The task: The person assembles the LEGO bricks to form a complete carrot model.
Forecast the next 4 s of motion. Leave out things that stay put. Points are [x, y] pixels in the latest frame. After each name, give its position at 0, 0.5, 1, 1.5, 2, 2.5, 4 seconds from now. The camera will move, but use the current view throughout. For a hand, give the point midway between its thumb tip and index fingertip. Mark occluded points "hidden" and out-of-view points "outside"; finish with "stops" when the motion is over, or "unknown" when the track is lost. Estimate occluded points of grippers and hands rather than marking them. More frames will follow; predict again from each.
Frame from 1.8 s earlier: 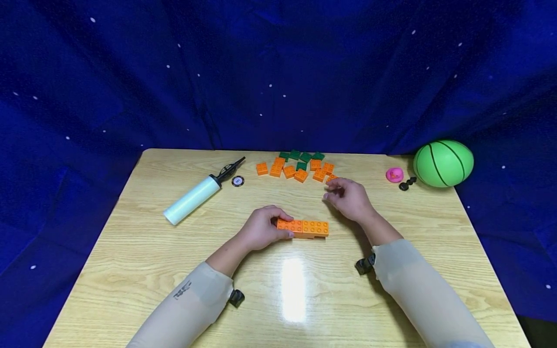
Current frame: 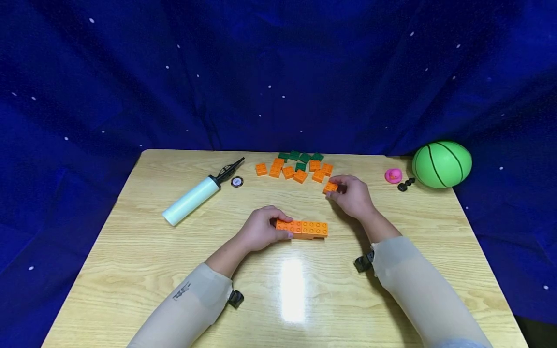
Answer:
small orange square LEGO brick: [330, 188] [329, 192] [329, 196] [327, 205] [325, 214] [323, 223] [323, 226]
right hand: [330, 187] [328, 191] [327, 196] [326, 204] [323, 214] [323, 221] [321, 225]

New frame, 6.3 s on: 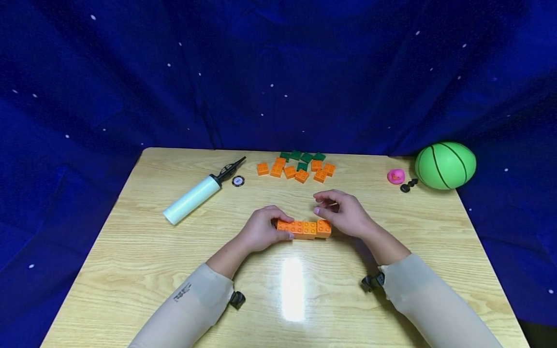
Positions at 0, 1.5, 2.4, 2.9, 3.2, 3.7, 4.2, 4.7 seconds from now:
small orange square LEGO brick: [320, 176] [320, 177] [320, 183] [321, 188] [321, 191] [321, 194] [320, 198] [316, 205]
right hand: [316, 202] [318, 178] [322, 186] [322, 189] [323, 191] [322, 193] [319, 196] [315, 204]

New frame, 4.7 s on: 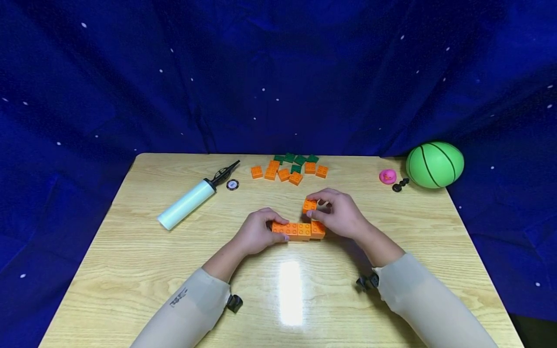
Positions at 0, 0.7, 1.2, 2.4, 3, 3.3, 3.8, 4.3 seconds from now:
small orange square LEGO brick: [310, 206] [306, 217] [305, 223] stops
right hand: [309, 205] [305, 215] [305, 222] stops

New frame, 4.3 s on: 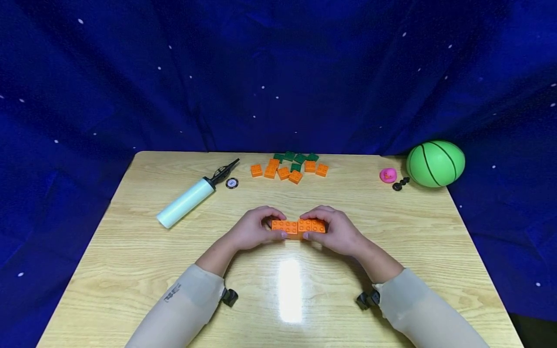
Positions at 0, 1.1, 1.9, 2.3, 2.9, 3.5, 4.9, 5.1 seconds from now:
small orange square LEGO brick: [256, 170] [256, 170] [256, 170] [256, 169] [256, 173] [255, 178] [262, 190] [264, 193]
left hand: [289, 225] [269, 181] [263, 170] [262, 169] [261, 174] [260, 177] [267, 189] [269, 192]

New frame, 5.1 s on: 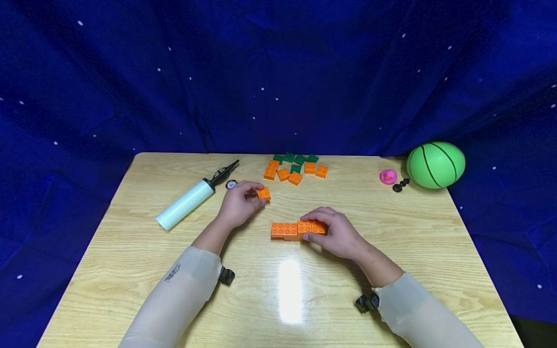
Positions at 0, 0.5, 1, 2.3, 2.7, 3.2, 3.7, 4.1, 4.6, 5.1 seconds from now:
small orange square LEGO brick: [264, 194] [268, 199] [272, 207] [277, 226] stops
left hand: [269, 194] [273, 200] [278, 207] [282, 226] [282, 226] [283, 226] [283, 226] [282, 227] [282, 222] [279, 211]

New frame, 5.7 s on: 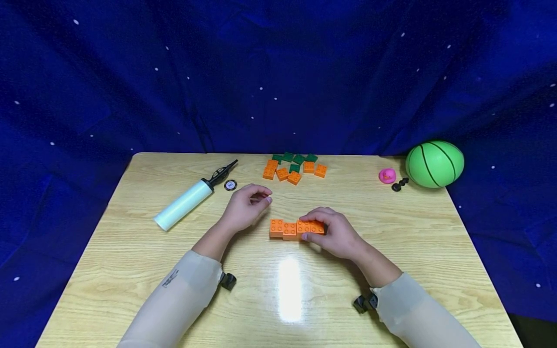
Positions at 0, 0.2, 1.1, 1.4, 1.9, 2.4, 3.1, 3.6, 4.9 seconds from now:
small orange square LEGO brick: [269, 174] [269, 174] [269, 174] [269, 174] [268, 173] [268, 180] [269, 187] [271, 191] [272, 200]
left hand: [274, 196] [274, 191] [273, 178] [274, 175] [275, 173] [273, 182] [274, 188] [275, 190] [278, 201]

